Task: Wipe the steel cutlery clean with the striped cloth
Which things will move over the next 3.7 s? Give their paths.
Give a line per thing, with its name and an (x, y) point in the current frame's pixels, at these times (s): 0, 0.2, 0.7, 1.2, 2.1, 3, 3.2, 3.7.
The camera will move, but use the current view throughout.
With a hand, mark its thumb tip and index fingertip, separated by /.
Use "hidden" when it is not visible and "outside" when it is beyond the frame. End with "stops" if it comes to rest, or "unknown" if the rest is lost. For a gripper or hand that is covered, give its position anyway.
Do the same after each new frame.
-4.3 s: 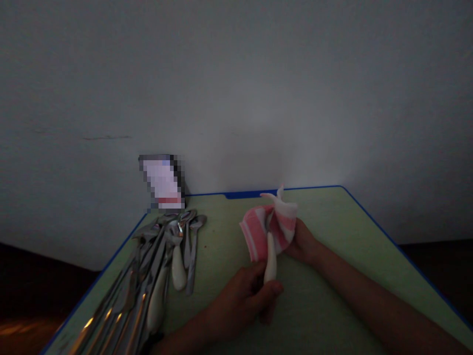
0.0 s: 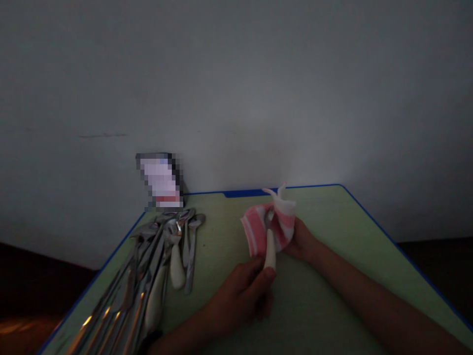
left hand: (273, 269)/(271, 285) (267, 263)/(276, 295) (268, 261)/(273, 278) (270, 262)/(269, 288) (269, 258)/(268, 284) (263, 255)/(268, 261) (263, 255)/(271, 259) (263, 256)/(271, 265)

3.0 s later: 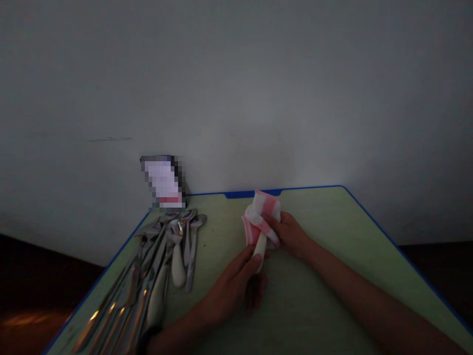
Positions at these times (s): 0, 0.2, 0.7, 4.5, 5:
pink and white striped cloth: (262, 219) (265, 213) (260, 221) (267, 230) (265, 220)
left hand: (261, 256)/(266, 262) (261, 256)/(268, 260) (260, 256)/(269, 265) (265, 262)/(269, 281) (270, 266)/(265, 282)
right hand: (265, 216)/(263, 224) (272, 207)/(265, 215) (267, 213)/(262, 220) (265, 219)/(264, 228) (268, 213)/(264, 214)

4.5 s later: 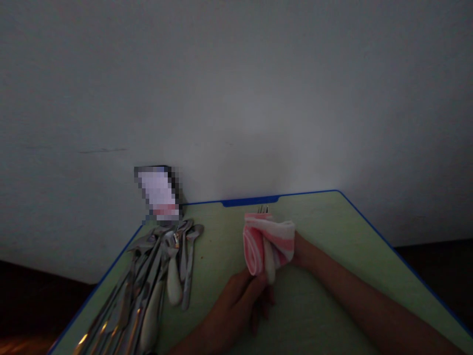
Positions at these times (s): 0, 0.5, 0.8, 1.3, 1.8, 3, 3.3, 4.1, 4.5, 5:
pink and white striped cloth: (267, 240) (264, 230) (259, 233) (263, 227) (262, 230) (271, 224) (266, 216) (256, 215) (259, 218) (273, 216)
white-handled steel fork: (268, 248) (266, 250) (265, 257) (267, 250) (267, 254) (273, 261) (267, 250) (263, 244) (265, 248) (264, 243)
left hand: (266, 273)/(270, 294) (271, 278)/(267, 295) (272, 280)/(269, 302) (269, 277)/(272, 288) (269, 279)/(272, 270) (276, 288)/(279, 286) (268, 275)/(271, 285) (265, 270)/(268, 279) (267, 273)/(269, 288) (265, 273)/(268, 278)
right hand: (264, 229)/(263, 238) (267, 221)/(263, 223) (262, 230)/(261, 229) (267, 221)/(264, 224) (264, 233)/(262, 227) (274, 213)/(269, 223) (270, 218)/(266, 220) (269, 219)/(267, 214) (271, 214)/(266, 212) (283, 201)/(264, 203)

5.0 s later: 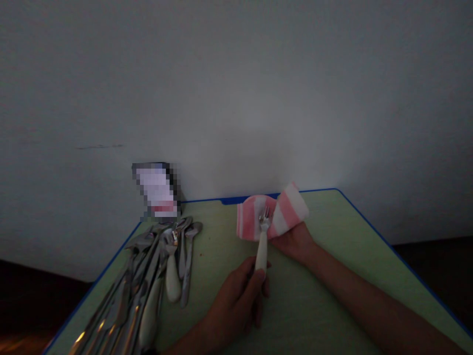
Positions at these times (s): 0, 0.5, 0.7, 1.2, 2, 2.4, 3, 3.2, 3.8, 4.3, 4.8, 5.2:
pink and white striped cloth: (273, 214) (266, 224) (266, 226) (259, 230) (263, 229) (261, 232) (250, 261) (251, 266) (242, 259) (260, 264) (251, 258) (250, 250)
white-handled steel fork: (263, 242) (262, 241) (263, 243) (266, 252) (263, 248) (266, 261) (247, 240) (246, 247) (239, 239) (245, 239) (251, 240) (242, 229)
left hand: (265, 271)/(268, 276) (266, 272)/(268, 284) (267, 274)/(267, 288) (270, 276)/(271, 289) (260, 262)/(263, 284) (266, 269)/(261, 299) (229, 241)/(234, 230) (244, 252)/(235, 256) (228, 228)/(215, 241) (257, 247)/(242, 252) (246, 242)/(238, 251) (225, 211)/(226, 223)
right hand: (283, 199)/(264, 202) (274, 216)/(265, 219) (276, 210)/(260, 211) (264, 223)/(259, 228) (272, 226)/(271, 242) (267, 227)/(262, 242) (254, 258)/(242, 245) (253, 266)/(246, 261) (253, 266)/(246, 251) (256, 262)/(257, 260) (256, 260)/(252, 250) (257, 253)/(250, 234)

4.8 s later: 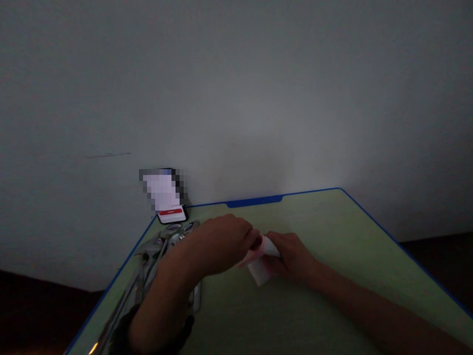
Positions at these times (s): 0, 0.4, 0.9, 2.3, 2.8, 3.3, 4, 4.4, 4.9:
pink and white striped cloth: (260, 259) (259, 251) (263, 234) (267, 251) (267, 257) (263, 252) (266, 253) (262, 255) (260, 254)
white-handled steel fork: (260, 242) (251, 231) (257, 230) (264, 226) (269, 230) (256, 229) (260, 229) (258, 229) (234, 188)
left hand: (256, 243)/(249, 253) (234, 214)/(235, 226) (251, 233)/(241, 242) (251, 217)/(255, 202) (268, 230)/(275, 220) (246, 223)/(254, 215) (274, 228)/(261, 232) (247, 223)/(246, 223) (203, 179)/(204, 166)
right hand: (266, 261)/(261, 252) (266, 254)/(259, 236) (273, 241)/(264, 227) (270, 239)/(263, 241) (267, 245)/(266, 250) (266, 242)/(257, 235) (267, 243)/(263, 245) (263, 247)/(258, 242) (267, 242)/(270, 207)

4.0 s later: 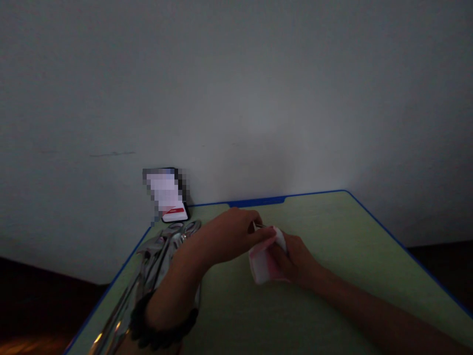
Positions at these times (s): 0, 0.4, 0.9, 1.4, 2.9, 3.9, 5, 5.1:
pink and white striped cloth: (268, 256) (263, 258) (261, 257) (261, 257) hidden (288, 235) (256, 225) (255, 225)
white-handled steel fork: (262, 231) (259, 231) (234, 188) (297, 191) (359, 205) (361, 203) (361, 210) (361, 210)
left hand: (276, 232)/(263, 234) (248, 225)/(247, 224) (203, 180)/(205, 166) (274, 212)/(275, 193) unknown
right hand: (269, 245)/(265, 247) (265, 249)/(259, 244) (268, 245)/(272, 209) (302, 201)/(299, 197) (354, 205)/(354, 203) (344, 197)/(350, 193) (260, 222)/(267, 226) (260, 222)/(267, 226)

